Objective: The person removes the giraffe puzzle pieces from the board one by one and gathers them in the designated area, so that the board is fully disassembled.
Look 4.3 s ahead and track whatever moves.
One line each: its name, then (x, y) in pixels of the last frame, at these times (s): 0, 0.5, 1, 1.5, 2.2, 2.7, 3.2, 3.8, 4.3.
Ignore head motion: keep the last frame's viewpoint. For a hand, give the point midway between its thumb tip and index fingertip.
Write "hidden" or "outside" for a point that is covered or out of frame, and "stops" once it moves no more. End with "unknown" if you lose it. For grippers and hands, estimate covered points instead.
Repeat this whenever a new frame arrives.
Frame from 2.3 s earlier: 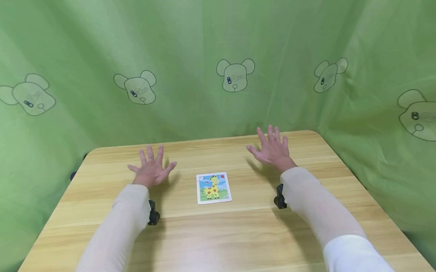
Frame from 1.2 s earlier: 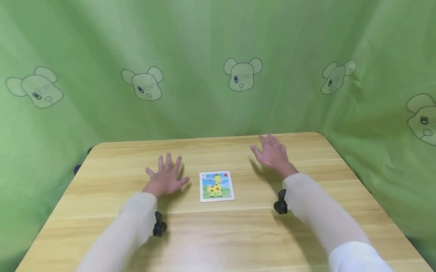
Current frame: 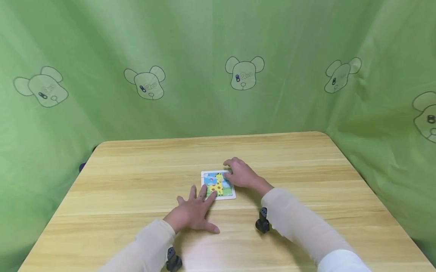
right hand: (234, 168) (224, 174) (220, 176) (219, 177) stops

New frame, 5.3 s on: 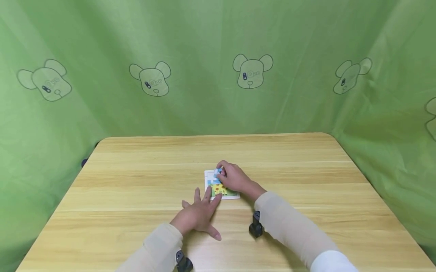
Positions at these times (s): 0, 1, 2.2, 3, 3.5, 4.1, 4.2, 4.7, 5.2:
blue sky puzzle piece with white cloud: (219, 172) (248, 170) (256, 171) stops
right hand: (227, 171) (257, 169) (264, 167) (240, 170) (231, 174) (226, 177) stops

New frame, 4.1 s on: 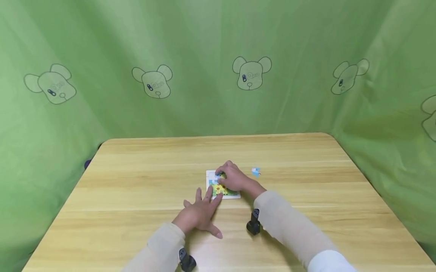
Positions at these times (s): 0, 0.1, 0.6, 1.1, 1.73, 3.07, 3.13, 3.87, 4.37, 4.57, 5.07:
giraffe head puzzle piece: (221, 176) (221, 176) (221, 176) (221, 176) (221, 175) (222, 175) (222, 175) (229, 175) (238, 173) (245, 171) (262, 167)
right hand: (227, 177) (227, 177) (227, 177) (227, 177) (227, 175) (229, 174) (230, 174) (237, 174) (247, 172) (253, 170) (270, 167)

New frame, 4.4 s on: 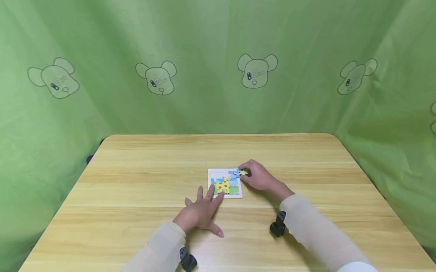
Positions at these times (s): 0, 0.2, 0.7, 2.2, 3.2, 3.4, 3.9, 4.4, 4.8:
giraffe head puzzle piece: (241, 172) (248, 170) (266, 167) (272, 171) stops
right hand: (250, 172) (256, 170) (273, 166) (281, 169) (251, 170) (245, 173) (240, 174) (240, 177) (240, 178)

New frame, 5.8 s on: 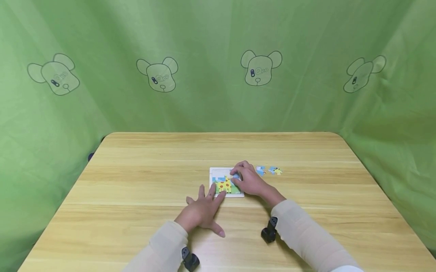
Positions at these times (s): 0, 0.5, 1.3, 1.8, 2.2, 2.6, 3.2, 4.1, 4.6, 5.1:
sky puzzle piece with red sun: (236, 175) (236, 174) (236, 172) (240, 168) (249, 166) (262, 164) (281, 165) (290, 171) stops
right hand: (241, 177) (241, 177) (243, 171) (248, 169) (258, 166) (271, 163) (290, 164) (299, 168) stops

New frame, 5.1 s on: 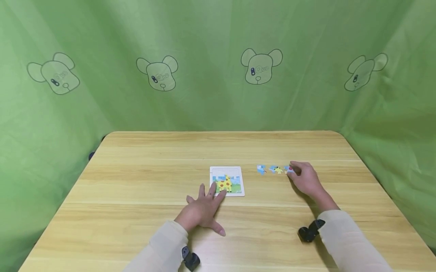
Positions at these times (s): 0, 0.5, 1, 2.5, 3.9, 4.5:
right hand: (299, 166) (276, 161) (246, 168) (229, 180) stops

